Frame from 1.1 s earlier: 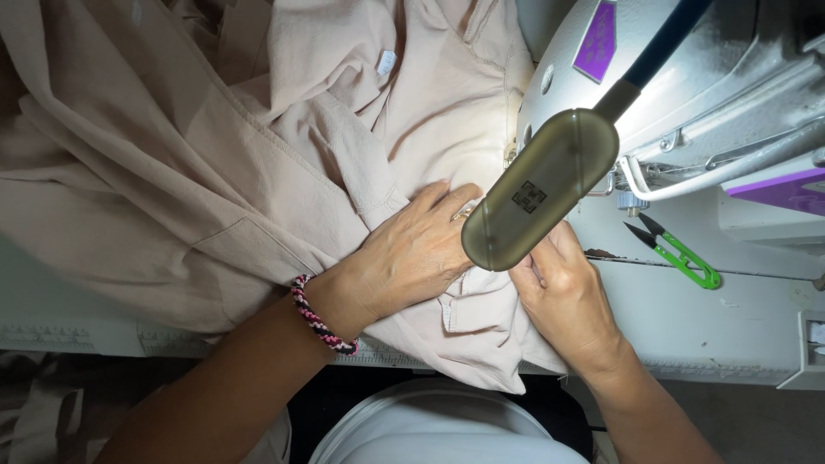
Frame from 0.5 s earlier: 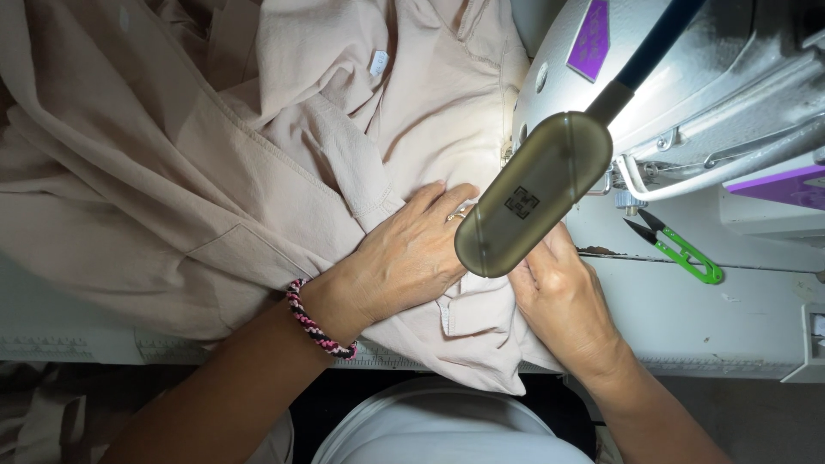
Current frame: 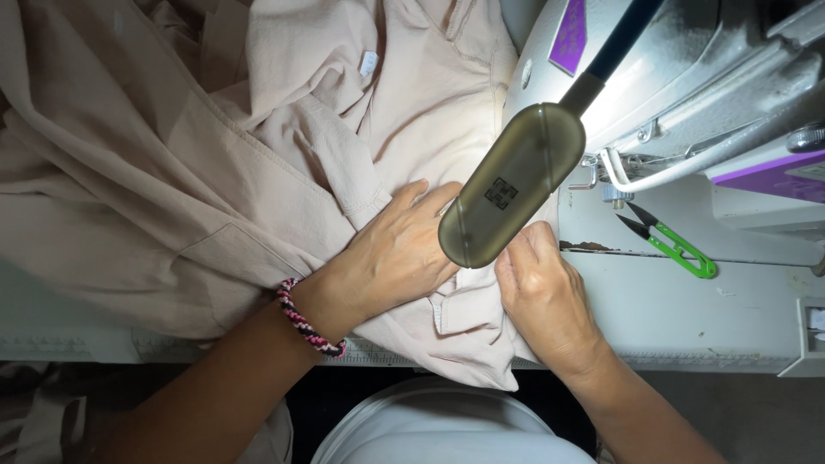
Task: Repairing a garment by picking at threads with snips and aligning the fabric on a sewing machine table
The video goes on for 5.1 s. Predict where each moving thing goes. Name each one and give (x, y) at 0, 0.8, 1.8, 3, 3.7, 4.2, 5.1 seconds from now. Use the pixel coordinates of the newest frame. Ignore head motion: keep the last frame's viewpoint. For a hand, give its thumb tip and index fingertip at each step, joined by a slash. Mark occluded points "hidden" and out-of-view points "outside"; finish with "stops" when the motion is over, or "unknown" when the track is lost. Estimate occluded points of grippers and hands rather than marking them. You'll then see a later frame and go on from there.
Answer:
pale pink garment: (290, 168) (294, 176) (298, 174) (292, 160) (285, 145) (286, 132) (285, 151)
left hand: (467, 253)/(462, 240) (476, 253)/(458, 249) (461, 251)/(455, 225) (462, 214)/(483, 181) (458, 207)/(464, 195) (458, 189)/(458, 188) (447, 85)/(493, 46)
right hand: (509, 250)/(504, 244) (527, 240)/(514, 222) (524, 228)/(504, 207) (549, 207)/(518, 195) (555, 195)/(547, 199) (552, 194)/(540, 196) (499, 287)/(504, 264)

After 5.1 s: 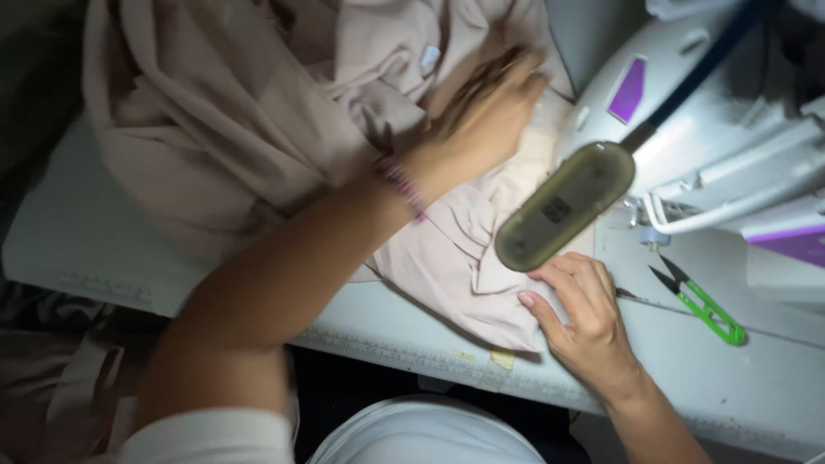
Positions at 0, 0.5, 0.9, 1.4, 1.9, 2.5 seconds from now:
pale pink garment: (355, 144) (325, 138) (340, 153) (344, 140) (336, 143) (330, 191)
left hand: (501, 109)/(547, 80) (512, 41)/(499, 41) (496, 295)/(496, 283) (344, 204)/(359, 199) (466, 147)/(443, 141) (360, 403)/(377, 391)
right hand: (525, 291)/(532, 271) (525, 286)/(526, 265) (515, 256)/(526, 223) (483, 266)/(497, 248) (478, 286)/(478, 271) (495, 325)/(475, 331)

